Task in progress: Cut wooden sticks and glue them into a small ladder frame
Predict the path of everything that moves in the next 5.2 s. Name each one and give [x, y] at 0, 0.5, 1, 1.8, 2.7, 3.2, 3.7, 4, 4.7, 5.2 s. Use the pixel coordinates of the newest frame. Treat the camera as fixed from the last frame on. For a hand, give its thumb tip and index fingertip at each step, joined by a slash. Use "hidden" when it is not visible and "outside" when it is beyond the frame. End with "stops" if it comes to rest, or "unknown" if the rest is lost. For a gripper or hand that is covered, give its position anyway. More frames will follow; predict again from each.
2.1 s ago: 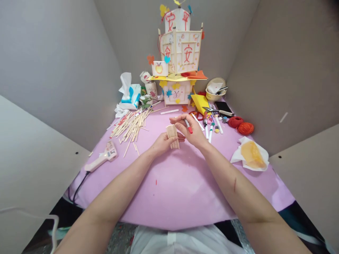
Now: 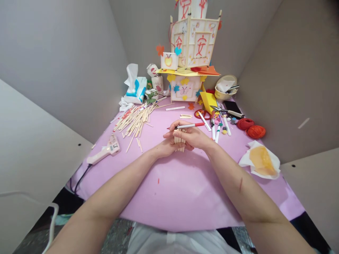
bunch of wooden sticks: [180, 140] [182, 143] [186, 159] [188, 166] [188, 167] [188, 169] [187, 166] [187, 165] [180, 152] [180, 152]
red and gray pen: [187, 126] [203, 122] [202, 135] [198, 140] [198, 141] [199, 142] [195, 139] stops
left hand: [188, 145]/[192, 147] [190, 145]/[194, 147] [194, 160]/[198, 162] [196, 168]/[201, 170] [195, 168]/[200, 170] [195, 168]/[200, 169] [196, 167]/[199, 170] [196, 167]/[199, 171] [181, 155]/[187, 161] [178, 152]/[185, 145]
right hand: [174, 133]/[172, 131] [189, 124]/[188, 118] [193, 132]/[189, 134] [186, 143]/[186, 142] [187, 144]/[186, 142] [197, 139]/[191, 134] [193, 138]/[187, 139] [184, 148]/[179, 148] [176, 136]/[177, 139] [174, 136]/[177, 139]

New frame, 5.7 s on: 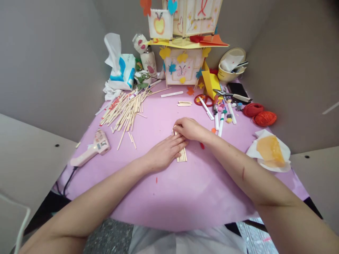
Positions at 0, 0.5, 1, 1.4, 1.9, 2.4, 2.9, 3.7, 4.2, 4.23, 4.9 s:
short wooden stick: hidden hidden hidden hidden hidden hidden hidden [183, 104] [185, 137] [188, 145] [183, 162]
left hand: [182, 155]/[191, 143] [182, 155]/[190, 144] [182, 154]/[189, 143] [181, 155]/[189, 143] [182, 155]/[189, 143] [181, 154]/[189, 143] [180, 153]/[188, 141] [179, 154]/[187, 141] [166, 147]/[169, 138] [167, 150]/[169, 142] [176, 164]/[177, 164]
right hand: [175, 127]/[174, 131] [187, 150]/[182, 140] [188, 161]/[183, 158] [184, 163]/[185, 150] [181, 163]/[184, 150] [194, 147]/[197, 141] [213, 127]/[211, 127] [187, 103]/[187, 105] [195, 137]/[190, 140] [196, 145]/[191, 147] [193, 163]/[189, 163]

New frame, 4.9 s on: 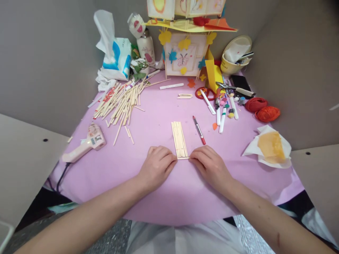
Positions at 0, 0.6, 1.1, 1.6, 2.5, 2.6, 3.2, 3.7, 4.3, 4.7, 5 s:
red and gray pen: [199, 130] [199, 130] [199, 130] [199, 130] [199, 130] [199, 130] [199, 130] [199, 130] [200, 130] [196, 102] [196, 117]
short wooden stick: [183, 158] [182, 156] [181, 155] [182, 156] [181, 157] [182, 159] [204, 113] [203, 115] [202, 114] stops
left hand: [176, 160]/[177, 161] [174, 158]/[174, 158] [174, 157]/[174, 157] [174, 158]/[174, 159] [174, 160]/[174, 160] [174, 161]/[175, 155] [184, 164]/[196, 138] [183, 162]/[194, 137] [184, 161]/[192, 137] [183, 161]/[191, 137] [183, 158]/[192, 135]
right hand: [194, 159]/[189, 159] [192, 157]/[190, 156] [191, 155]/[189, 155] [191, 156]/[190, 156] [191, 157]/[190, 160] [195, 156]/[194, 160] [213, 117]/[212, 119] [211, 118]/[211, 119] [198, 122]/[192, 117] [188, 105]/[191, 109] [184, 117]/[186, 120]

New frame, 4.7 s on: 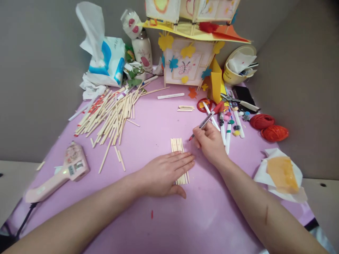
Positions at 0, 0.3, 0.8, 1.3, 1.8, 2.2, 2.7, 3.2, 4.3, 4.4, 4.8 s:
red and gray pen: [203, 124] [203, 141] [201, 140] [201, 140] [202, 140] [201, 141] [202, 140] [205, 139] [203, 140] stops
right hand: [194, 128]/[197, 132] [187, 139]/[191, 143] [185, 140]/[188, 144] [185, 140]/[189, 144] [186, 139]/[190, 143] [185, 140]/[189, 144] [186, 140]/[189, 143] [189, 138]/[192, 142] [187, 140]/[191, 144] [187, 140]/[191, 144] [185, 140]/[188, 144]

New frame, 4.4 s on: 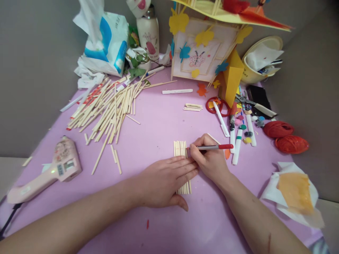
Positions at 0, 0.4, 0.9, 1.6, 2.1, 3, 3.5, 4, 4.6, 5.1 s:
red and gray pen: [210, 147] [208, 148] [205, 148] [203, 149] [203, 149] [203, 149] [205, 148] [200, 147] [196, 148] [197, 148]
left hand: [192, 213]/[200, 171] [191, 214]/[200, 171] [192, 215]/[199, 172] [192, 215]/[199, 172] [192, 215]/[199, 172] [191, 214]/[199, 173] [191, 214]/[199, 172] [190, 215]/[196, 175] stops
right hand: [193, 146]/[197, 151] [190, 146]/[194, 151] [188, 146]/[191, 151] [185, 148]/[189, 152] [186, 148]/[189, 151] [186, 148]/[190, 151] [188, 147]/[192, 152] [183, 145]/[188, 151] [180, 147]/[185, 152] [181, 147]/[185, 152]

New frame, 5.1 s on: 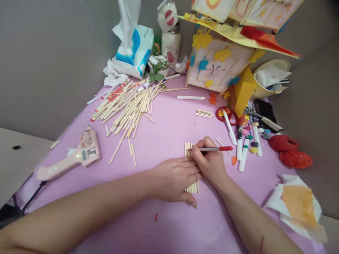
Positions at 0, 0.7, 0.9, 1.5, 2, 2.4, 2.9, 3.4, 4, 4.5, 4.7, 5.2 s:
white tissue with yellow-orange patch: [297, 206] [297, 206] [297, 206] [297, 206] [297, 206] [297, 206] [297, 206] [297, 206] [301, 204] [300, 204] [299, 203] [305, 205]
left hand: [200, 209]/[204, 177] [200, 209]/[204, 177] [200, 209]/[204, 178] [201, 210]/[204, 178] [201, 210]/[204, 178] [202, 212]/[205, 177] [201, 211]/[210, 174] [200, 206]/[213, 177] [202, 209]/[214, 177] [211, 206]/[226, 182] [232, 208]/[249, 181] [288, 216]/[319, 180]
right hand: [194, 147]/[198, 152] [193, 147]/[197, 152] [194, 147]/[197, 152] [192, 148]/[197, 153] [192, 147]/[196, 152] [192, 147]/[196, 152] [214, 145]/[206, 140] [274, 197]/[284, 184] [322, 236]/[328, 227] [327, 244]/[328, 226] [315, 240]/[327, 221] [303, 223]/[333, 213]

